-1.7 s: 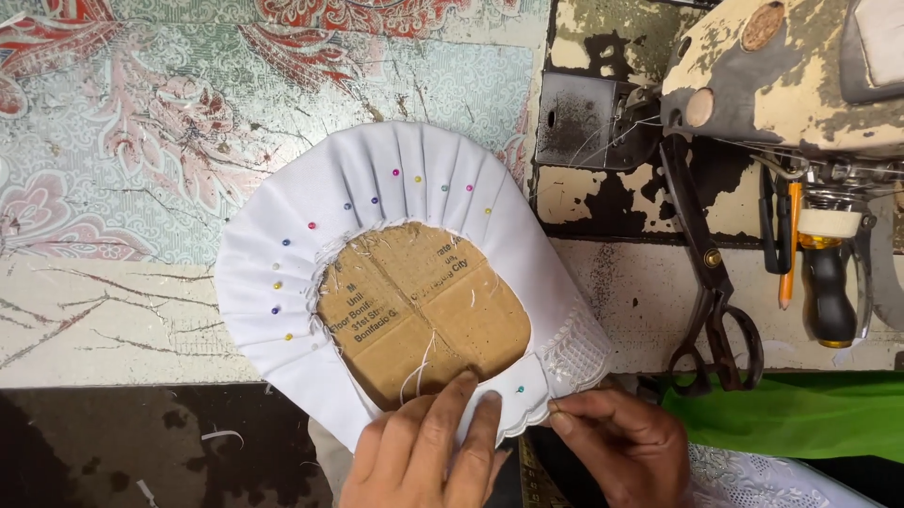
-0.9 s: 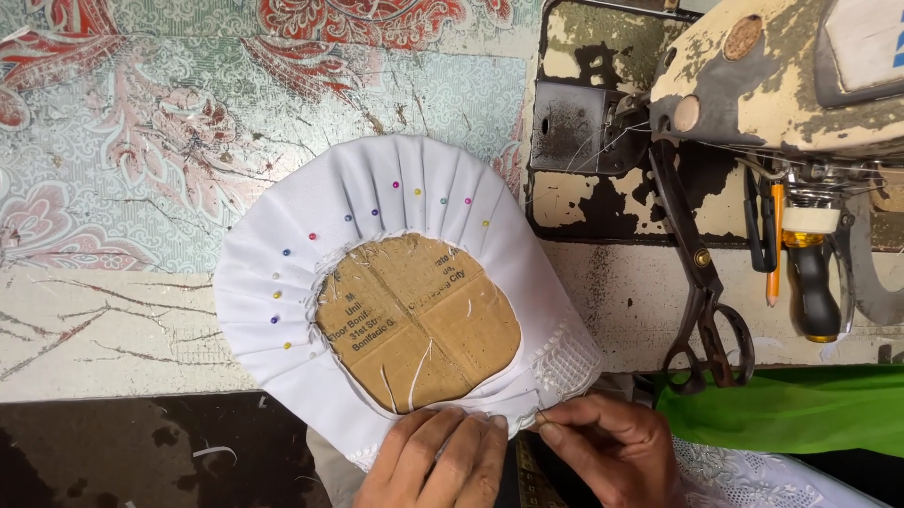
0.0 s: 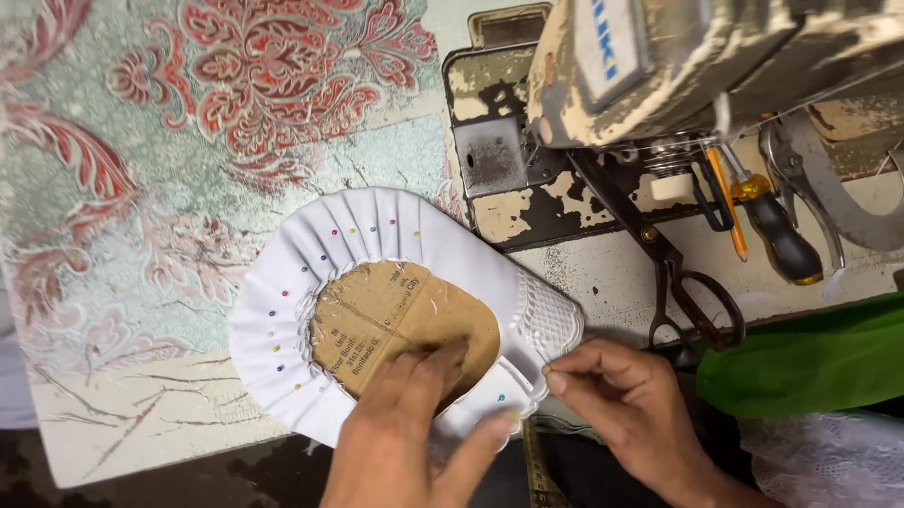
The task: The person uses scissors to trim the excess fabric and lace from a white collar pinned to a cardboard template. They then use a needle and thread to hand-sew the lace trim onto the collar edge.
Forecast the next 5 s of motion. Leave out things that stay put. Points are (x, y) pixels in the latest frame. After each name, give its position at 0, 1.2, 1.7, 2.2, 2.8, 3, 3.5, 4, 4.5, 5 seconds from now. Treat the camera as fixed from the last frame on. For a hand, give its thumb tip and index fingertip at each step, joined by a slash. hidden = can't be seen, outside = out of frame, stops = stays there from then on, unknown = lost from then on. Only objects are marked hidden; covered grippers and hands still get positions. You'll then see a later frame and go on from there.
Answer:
white pleated lace collar on cardboard template: (400, 325) (418, 322) (411, 330) stops
sewing needle with white thread: (542, 365) (553, 333) (546, 431) (507, 426) (507, 421) (508, 418) (504, 406) (497, 404) (504, 399) (513, 399)
left hand: (501, 417)/(466, 346) (537, 365)/(538, 375) (511, 385)/(512, 381) (510, 386)/(514, 386) (511, 390)/(518, 376) (513, 388)/(520, 377) (519, 387)/(522, 383) (515, 371)/(504, 403) (515, 370)/(503, 402) (519, 375)/(510, 406)
right hand: (552, 382)/(548, 383) (562, 353)/(558, 352) (556, 454)/(546, 452) (506, 456)/(502, 455) (502, 451)/(490, 455) (502, 446)/(487, 452) (500, 429)/(490, 429) (511, 422)/(495, 412) (518, 420)/(498, 409) (528, 419)/(507, 407)

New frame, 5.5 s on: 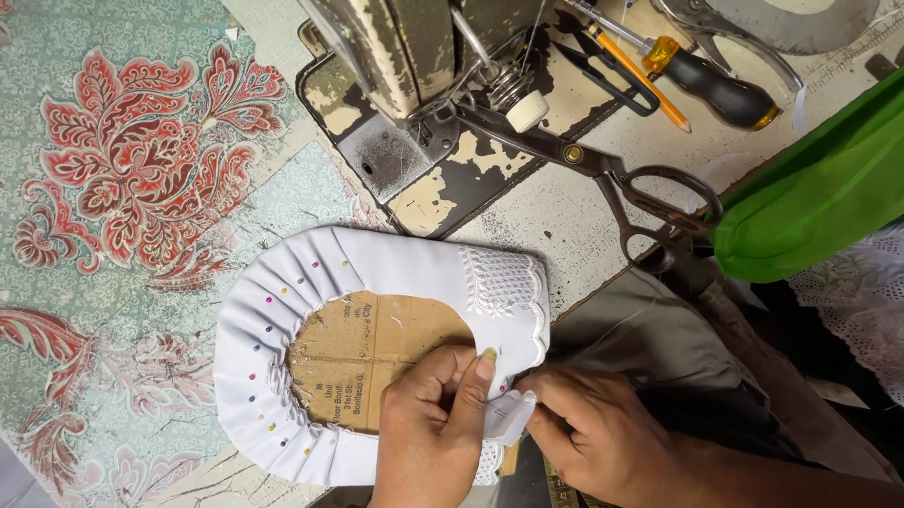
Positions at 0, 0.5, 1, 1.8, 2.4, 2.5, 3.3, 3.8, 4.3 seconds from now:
white pleated lace collar on cardboard template: (381, 360) (381, 363) (370, 357) (372, 362) (378, 358) (381, 361) (401, 376) stops
sewing needle with white thread: (506, 375) (500, 346) (489, 324) (504, 355) (737, 275) (781, 256) (564, 386) (591, 444) (590, 458)
left hand: (488, 360)/(484, 400) (487, 365)/(497, 383) (486, 365)/(502, 376) (485, 367)/(494, 384) (490, 357)/(488, 404) (490, 358)/(492, 403) (576, 488)/(566, 485) (583, 446)/(579, 426) (589, 449)/(589, 440)
right hand: (531, 402)/(516, 396) (537, 347)/(519, 335) (488, 329)/(499, 336) (502, 349)/(517, 357) (791, 220)/(747, 236) (871, 194)/(797, 201) (574, 411)/(574, 399) (610, 464)/(627, 456) (615, 478)/(650, 469)

